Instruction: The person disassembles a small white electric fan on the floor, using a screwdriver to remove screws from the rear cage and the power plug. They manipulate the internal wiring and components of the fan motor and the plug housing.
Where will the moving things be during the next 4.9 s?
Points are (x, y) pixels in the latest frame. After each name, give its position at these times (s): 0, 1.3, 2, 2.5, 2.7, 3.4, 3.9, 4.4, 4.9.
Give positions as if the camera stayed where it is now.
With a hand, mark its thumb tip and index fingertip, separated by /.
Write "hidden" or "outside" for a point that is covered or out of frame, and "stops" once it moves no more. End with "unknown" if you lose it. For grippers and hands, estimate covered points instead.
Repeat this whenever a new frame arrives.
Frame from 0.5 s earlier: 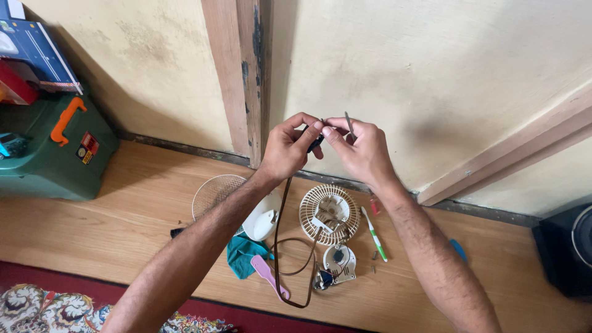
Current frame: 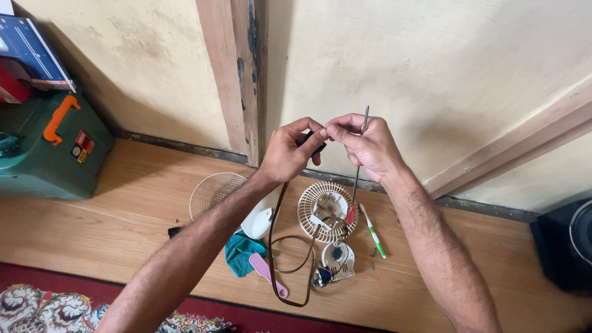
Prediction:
red-handled screwdriver: (358, 170) (357, 172) (362, 172) (362, 174) (362, 174) (353, 176) (320, 182) (262, 203) (217, 234)
black plug housing: (315, 143) (319, 143) (325, 152) (318, 148) (316, 148) (310, 152) (253, 168) (176, 222) (143, 231)
brown power cord: (270, 250) (275, 253) (273, 253) (282, 252) (283, 252) (277, 254) (235, 273) (178, 314) (165, 314)
metal plug pin: hidden (331, 137) (339, 137) (331, 125) (328, 124) (323, 139) (286, 146) (229, 175) (175, 218)
left hand: (326, 135)/(325, 139) (313, 116)/(332, 133) (332, 136)/(336, 146) (324, 130)/(329, 138) (322, 128)/(328, 135) (311, 125)/(324, 143) (253, 148)/(266, 156) (166, 213)/(182, 202) (132, 230)/(137, 222)
right hand: (332, 128)/(328, 129) (343, 120)/(337, 128) (348, 123)/(342, 131) (339, 126)/(333, 129) (336, 130)/(330, 128) (333, 129)/(326, 133) (296, 136)/(288, 143) (234, 165)/(230, 173) (176, 214)/(178, 217)

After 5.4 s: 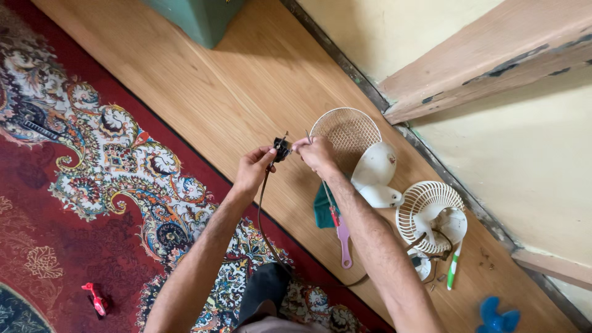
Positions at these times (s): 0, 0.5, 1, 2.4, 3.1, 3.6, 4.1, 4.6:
red-handled screwdriver: (328, 196) (306, 138) (322, 182) (338, 200) (364, 203) (345, 210) (347, 207) (350, 205)
black plug housing: (280, 149) (272, 145) (286, 142) (311, 156) (330, 158) (313, 162) (297, 168) hidden
brown power cord: (264, 236) (267, 230) (274, 232) (279, 245) (290, 251) (289, 249) (287, 241) (294, 239)
left hand: (274, 150)/(279, 150) (262, 146)/(267, 144) (278, 149)/(281, 143) (300, 159)/(301, 156) (312, 163)/(311, 153) (278, 148)/(283, 144) (287, 151)/(289, 141) (318, 155)/(316, 141)
right hand: (296, 146)/(294, 147) (299, 147)/(295, 147) (297, 132)/(294, 137) (314, 166)/(304, 146) (329, 171)/(324, 147) (316, 173)/(310, 151) (296, 173)/(297, 154) (314, 156)/(310, 147)

